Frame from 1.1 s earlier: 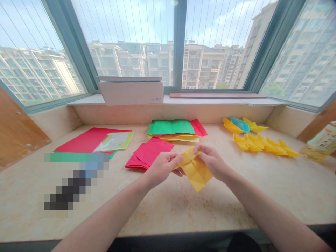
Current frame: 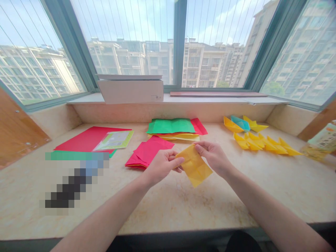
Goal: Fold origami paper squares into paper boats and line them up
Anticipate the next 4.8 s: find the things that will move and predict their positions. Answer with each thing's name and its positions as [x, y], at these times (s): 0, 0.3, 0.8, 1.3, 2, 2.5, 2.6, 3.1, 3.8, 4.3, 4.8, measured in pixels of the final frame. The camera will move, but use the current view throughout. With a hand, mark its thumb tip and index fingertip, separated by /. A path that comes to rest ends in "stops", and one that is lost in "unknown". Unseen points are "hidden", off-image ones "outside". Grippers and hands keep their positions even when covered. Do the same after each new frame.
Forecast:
yellow origami paper: [194, 165] [193, 165] [192, 165] [191, 166] [191, 180] [183, 159] [181, 157] [178, 156] [185, 162] [183, 160] [175, 149]
left hand: [187, 159]/[185, 161] [186, 157]/[186, 159] [182, 152]/[180, 155] [183, 152]/[183, 157] [190, 169]/[185, 176] [184, 156]/[185, 156] [181, 152]/[181, 154] [179, 149]/[178, 151] [188, 164]/[185, 163] [185, 156]/[183, 160] [177, 146]/[175, 147]
right hand: [194, 147]/[191, 147] [196, 145]/[191, 143] [195, 148]/[195, 152] [194, 149]/[196, 154] [186, 162]/[186, 164] [192, 156]/[188, 143] [196, 156]/[189, 145] [193, 158]/[187, 153] [196, 147]/[194, 151] [193, 149]/[191, 144] [188, 158]/[185, 152]

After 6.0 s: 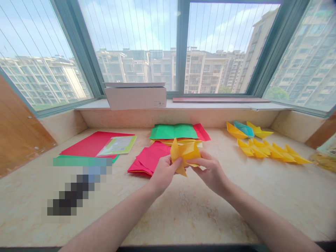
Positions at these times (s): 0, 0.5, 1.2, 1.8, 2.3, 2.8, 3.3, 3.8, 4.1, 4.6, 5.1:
yellow origami paper: [184, 155] [183, 158] [185, 161] [190, 172] [191, 174] [188, 171] [188, 172] [186, 169] [187, 171] [189, 174] [188, 176]
left hand: [186, 158]/[186, 159] [184, 157]/[187, 158] [183, 162]/[183, 165] [186, 174]/[188, 176] [192, 171]/[189, 177] [192, 169]/[193, 171] [194, 170]/[192, 176] [192, 165]/[193, 169] [194, 170]/[198, 175] [193, 171]/[194, 175] [194, 173]/[190, 180]
right hand: [191, 165]/[186, 163] [193, 166]/[185, 164] [196, 162]/[191, 151] [194, 163]/[190, 163] [191, 160]/[188, 160] [193, 158]/[184, 155] [189, 162]/[187, 168] [194, 157]/[186, 166] [192, 159]/[189, 170] [195, 157]/[189, 169] [192, 159]/[190, 167]

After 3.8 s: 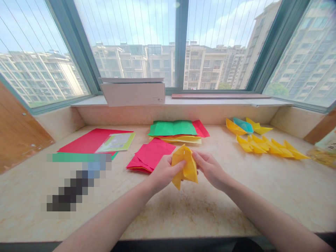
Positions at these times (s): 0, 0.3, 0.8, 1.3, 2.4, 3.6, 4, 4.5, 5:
yellow origami paper: [185, 165] [186, 167] [187, 171] [187, 172] [187, 172] [179, 156] [183, 156] [185, 158] [186, 164]
left hand: [190, 162]/[191, 166] [193, 167]/[196, 171] [191, 168]/[192, 171] [192, 170]/[189, 176] [192, 171]/[188, 177] [179, 153]/[180, 152] [179, 155]/[181, 155] [178, 156]/[181, 151] [177, 161]/[183, 153]
right hand: [193, 153]/[185, 163] [190, 156]/[188, 167] [194, 154]/[187, 166] [191, 155]/[189, 163] [189, 157]/[185, 159] [188, 157]/[184, 155] [191, 156]/[185, 153] [190, 155]/[183, 156] [189, 162]/[183, 152]

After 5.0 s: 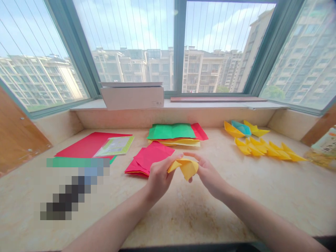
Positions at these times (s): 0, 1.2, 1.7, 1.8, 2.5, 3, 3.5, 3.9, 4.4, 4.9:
yellow origami paper: [185, 167] [174, 154] [174, 158] [173, 158] [175, 161] [177, 167] [184, 166] stops
left hand: [176, 164]/[182, 156] [175, 153]/[174, 153] [175, 153]/[175, 156] [174, 152]/[176, 156] [173, 150]/[174, 156] [179, 155]/[174, 151] [179, 158]/[177, 155] [180, 158]/[178, 157] [180, 157]/[177, 158] [179, 156]/[177, 155]
right hand: [187, 164]/[182, 155] [186, 160]/[178, 155] [180, 171]/[174, 154] [180, 171]/[174, 155] [182, 168]/[175, 160] [182, 164]/[179, 166] [190, 160]/[185, 161] stops

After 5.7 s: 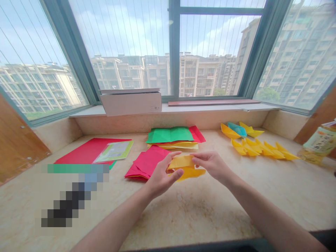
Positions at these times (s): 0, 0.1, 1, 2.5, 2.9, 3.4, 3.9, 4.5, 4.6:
left hand: [183, 170]/[182, 155] [186, 179]/[185, 156] [179, 161]/[177, 158] [187, 167]/[183, 171] [187, 166]/[183, 171] [187, 167]/[183, 172] [185, 164]/[182, 166] [180, 160]/[180, 162] [179, 158]/[178, 160]
right hand: [191, 159]/[188, 157] [192, 159]/[188, 157] [191, 158]/[187, 151] [195, 155]/[193, 161] [198, 154]/[196, 162] [197, 153]/[196, 162] [193, 155]/[192, 158] [193, 157]/[188, 157] [191, 161]/[187, 158]

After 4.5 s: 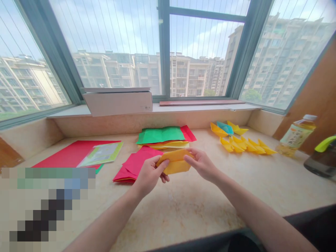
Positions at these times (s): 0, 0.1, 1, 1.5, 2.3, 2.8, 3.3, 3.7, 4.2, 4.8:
yellow origami paper: [175, 162] [174, 162] [176, 162] [174, 161] [181, 158] [178, 160] [177, 164] [180, 163] [175, 165] [172, 170]
left hand: [171, 160]/[171, 163] [170, 159]/[169, 161] [174, 165]/[174, 159] [174, 169]/[174, 159] [172, 166]/[170, 157] [178, 170]/[177, 175] [178, 169]/[180, 177] [179, 172]/[180, 179] [171, 170]/[168, 181] [166, 169]/[164, 175]
right hand: [183, 157]/[179, 157] [181, 160]/[178, 159] [184, 163]/[180, 162] [183, 167]/[175, 159] [185, 160]/[181, 158] [182, 158]/[185, 140] [187, 152]/[183, 150] [181, 161]/[174, 163] [180, 159]/[178, 163] [177, 171]/[179, 174]

